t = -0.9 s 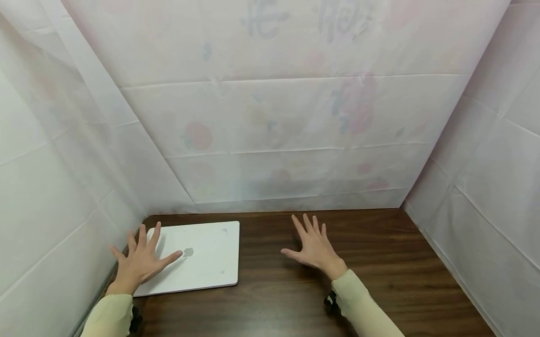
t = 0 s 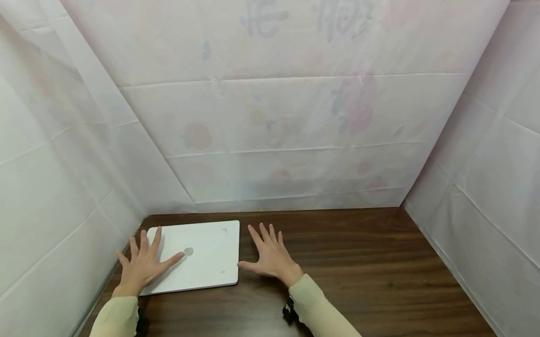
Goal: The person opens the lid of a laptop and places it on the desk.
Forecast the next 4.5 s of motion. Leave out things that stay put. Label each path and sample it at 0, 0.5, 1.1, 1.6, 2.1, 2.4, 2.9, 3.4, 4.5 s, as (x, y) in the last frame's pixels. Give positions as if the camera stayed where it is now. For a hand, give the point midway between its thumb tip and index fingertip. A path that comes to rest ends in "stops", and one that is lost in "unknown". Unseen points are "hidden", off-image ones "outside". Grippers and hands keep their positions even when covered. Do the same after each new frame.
white Apple laptop: (188, 255) (188, 255) (188, 255) (189, 255) (189, 255) (190, 255) (193, 255) (197, 255) (206, 255)

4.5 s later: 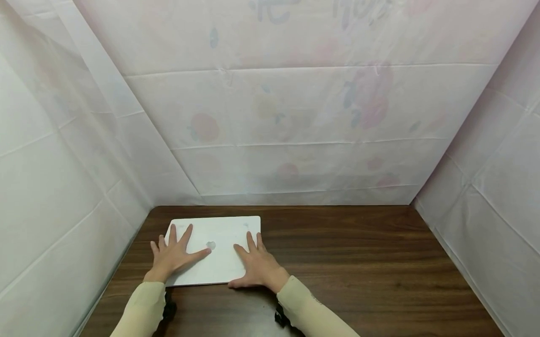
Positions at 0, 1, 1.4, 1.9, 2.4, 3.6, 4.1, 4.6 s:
white Apple laptop: (211, 248) (215, 249) (219, 249) (222, 248) (226, 248) (234, 248) stops
left hand: (190, 239) (201, 240) (205, 240) (209, 240) (213, 240) unknown
right hand: (223, 266) (228, 265) (231, 266) (235, 265) (239, 265) (248, 265) (250, 265) (253, 266)

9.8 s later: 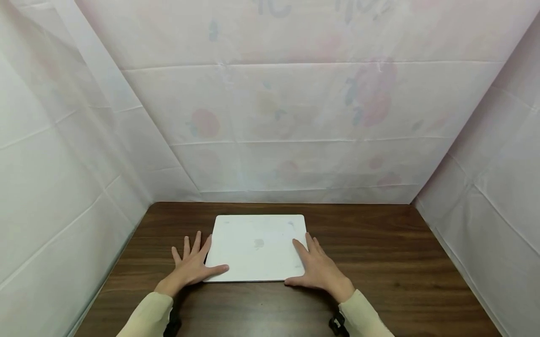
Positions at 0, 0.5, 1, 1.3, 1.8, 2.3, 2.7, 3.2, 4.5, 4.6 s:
white Apple laptop: (258, 246) (263, 246) (267, 246) (269, 246) (274, 246) (277, 246) (279, 246) (282, 246) stops
right hand: (282, 261) (287, 261) (291, 261) (294, 261) (299, 261) (302, 260) unknown

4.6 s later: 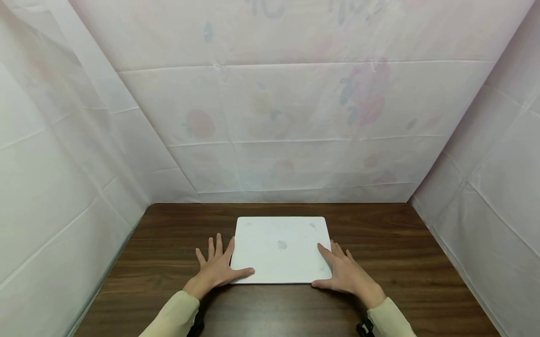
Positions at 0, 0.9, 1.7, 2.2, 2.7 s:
left hand: (234, 253) (236, 256) (235, 259) (234, 270) (234, 269)

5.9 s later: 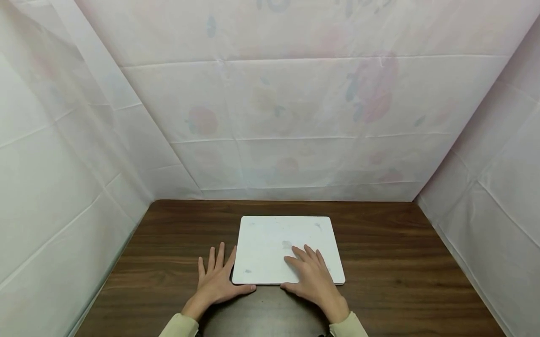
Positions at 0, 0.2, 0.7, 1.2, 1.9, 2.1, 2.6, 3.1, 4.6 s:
right hand: (276, 273) (277, 273) (276, 271) (275, 271) (275, 270) (275, 270) (276, 270) (276, 269) (276, 262)

